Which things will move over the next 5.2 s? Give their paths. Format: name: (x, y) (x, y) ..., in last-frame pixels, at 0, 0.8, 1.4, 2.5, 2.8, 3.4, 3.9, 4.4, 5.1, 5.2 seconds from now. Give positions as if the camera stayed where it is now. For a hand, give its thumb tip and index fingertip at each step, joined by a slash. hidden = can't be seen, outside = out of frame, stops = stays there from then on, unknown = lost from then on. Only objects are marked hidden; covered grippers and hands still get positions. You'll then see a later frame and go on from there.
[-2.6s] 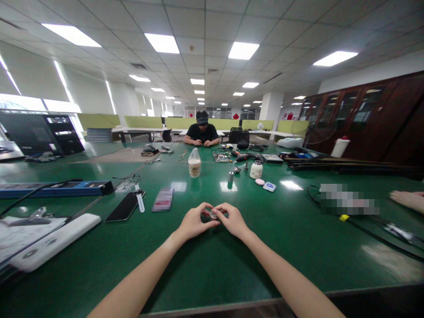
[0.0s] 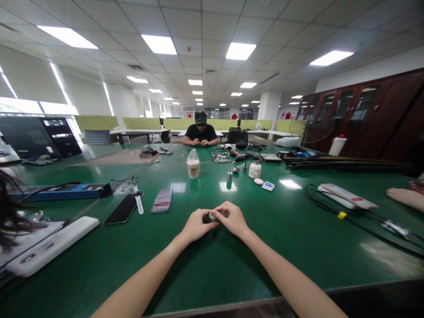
left hand: (216, 224)/(217, 215) (217, 223)/(216, 213) (217, 224)/(216, 214) (215, 212)/(214, 210) (214, 211)/(214, 209) (197, 209)/(196, 209) (213, 210)/(214, 208) (214, 212)/(216, 210) (217, 221)/(216, 212) (217, 221)/(216, 212)
right hand: (214, 212)/(213, 212) (231, 201)/(231, 201) (216, 209)/(214, 207) (223, 205)/(216, 202) (224, 207)/(214, 205) (229, 205)/(228, 215) (227, 206)/(228, 215) (225, 208)/(220, 214) (217, 206)/(215, 205) (222, 202)/(220, 201)

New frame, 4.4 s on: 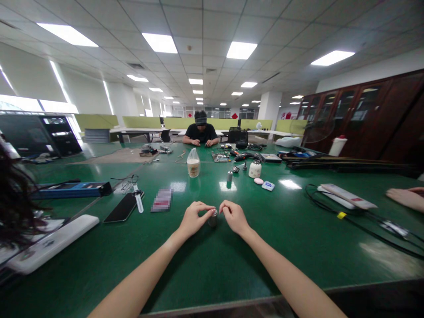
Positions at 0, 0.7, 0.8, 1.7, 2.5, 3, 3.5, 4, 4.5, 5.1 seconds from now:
left hand: (214, 211)/(216, 209) (216, 220)/(216, 211) (217, 220)/(216, 211) (217, 220)/(216, 211) (215, 211)/(215, 208) (200, 210)/(198, 209) (214, 210)/(215, 207) (217, 218)/(214, 208) stops
right hand: (225, 207)/(220, 214) (217, 205)/(215, 204) (222, 201)/(220, 200) (217, 207)/(215, 205) (227, 202)/(225, 211) (224, 200)/(222, 206) (228, 205)/(223, 201) (216, 210)/(212, 208) (221, 201)/(219, 200) (228, 204)/(229, 203)

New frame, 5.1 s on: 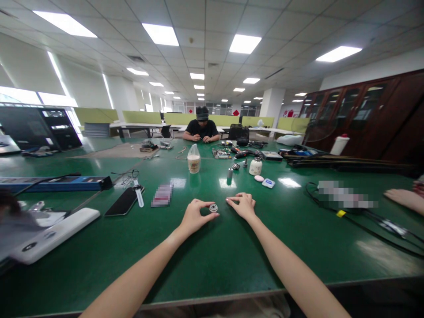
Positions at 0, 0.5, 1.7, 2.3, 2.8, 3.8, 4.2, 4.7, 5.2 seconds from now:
left hand: (217, 215)/(215, 203) (217, 215)/(215, 204) (201, 204)/(201, 204) (213, 205)/(215, 204) (217, 216)/(215, 208) (217, 216)/(215, 208) (216, 216)/(215, 210) (215, 215)/(214, 210) (214, 208)/(213, 199)
right hand: (228, 200)/(228, 200) (215, 203)/(213, 202) (224, 199)/(218, 198) (224, 199)/(217, 198) (213, 207)/(212, 205) (224, 199)/(223, 198) (214, 206)/(211, 205) (215, 206)/(209, 203) (220, 199)/(213, 199)

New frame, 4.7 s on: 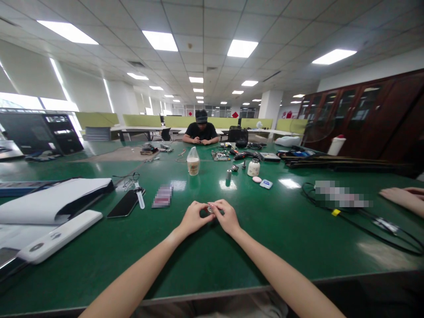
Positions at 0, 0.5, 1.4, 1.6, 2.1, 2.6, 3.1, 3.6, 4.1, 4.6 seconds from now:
left hand: (214, 216)/(212, 211) (212, 208)/(211, 200) (197, 204)/(196, 204) (200, 203)/(200, 202) (212, 206)/(214, 204) (215, 213)/(214, 202) (215, 218)/(214, 208) stops
right hand: (213, 206)/(208, 204) (218, 200)/(212, 200) (224, 195)/(218, 201) (224, 196)/(217, 201) (222, 197)/(215, 202) (215, 203)/(213, 202) (223, 194)/(221, 192) (226, 202)/(226, 201) (215, 203)/(213, 202) (212, 207)/(209, 207)

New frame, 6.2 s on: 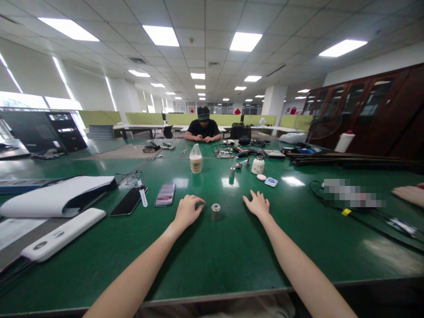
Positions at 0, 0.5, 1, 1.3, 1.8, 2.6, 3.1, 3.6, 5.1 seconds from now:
left hand: (203, 205)/(205, 204) (203, 206)/(205, 205) (203, 206)/(206, 205) (205, 206)/(209, 205) (206, 207)/(209, 206) (217, 208)/(216, 198) (219, 208)/(217, 201) (216, 206)/(220, 198) (199, 206)/(200, 213)
right hand: (244, 197)/(251, 191) (247, 198)/(246, 198) (246, 195)/(246, 192) (219, 196)/(222, 197) (213, 201)/(219, 207) (217, 202)/(221, 206) (217, 202)/(221, 204) (223, 198)/(222, 199) (230, 200)/(231, 198)

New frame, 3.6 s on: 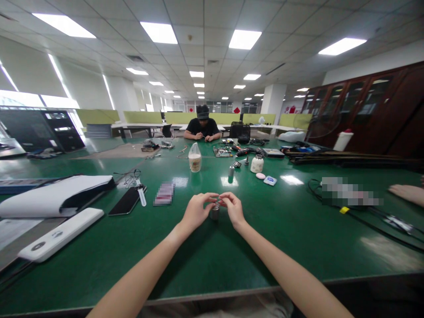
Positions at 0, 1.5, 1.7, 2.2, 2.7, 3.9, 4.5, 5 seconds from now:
left hand: (215, 204)/(219, 197) (197, 205)/(199, 212) (200, 206)/(202, 212) (202, 206)/(205, 208) (212, 202)/(214, 199) (214, 203)/(215, 201) (204, 196)/(208, 192) (204, 199)/(209, 197)
right hand: (222, 197)/(221, 198) (228, 199)/(230, 196) (229, 197)/(229, 197) (215, 202)/(213, 200) (225, 192)/(225, 200) (229, 192)/(231, 198) (220, 202)/(218, 199) (227, 196)/(226, 195)

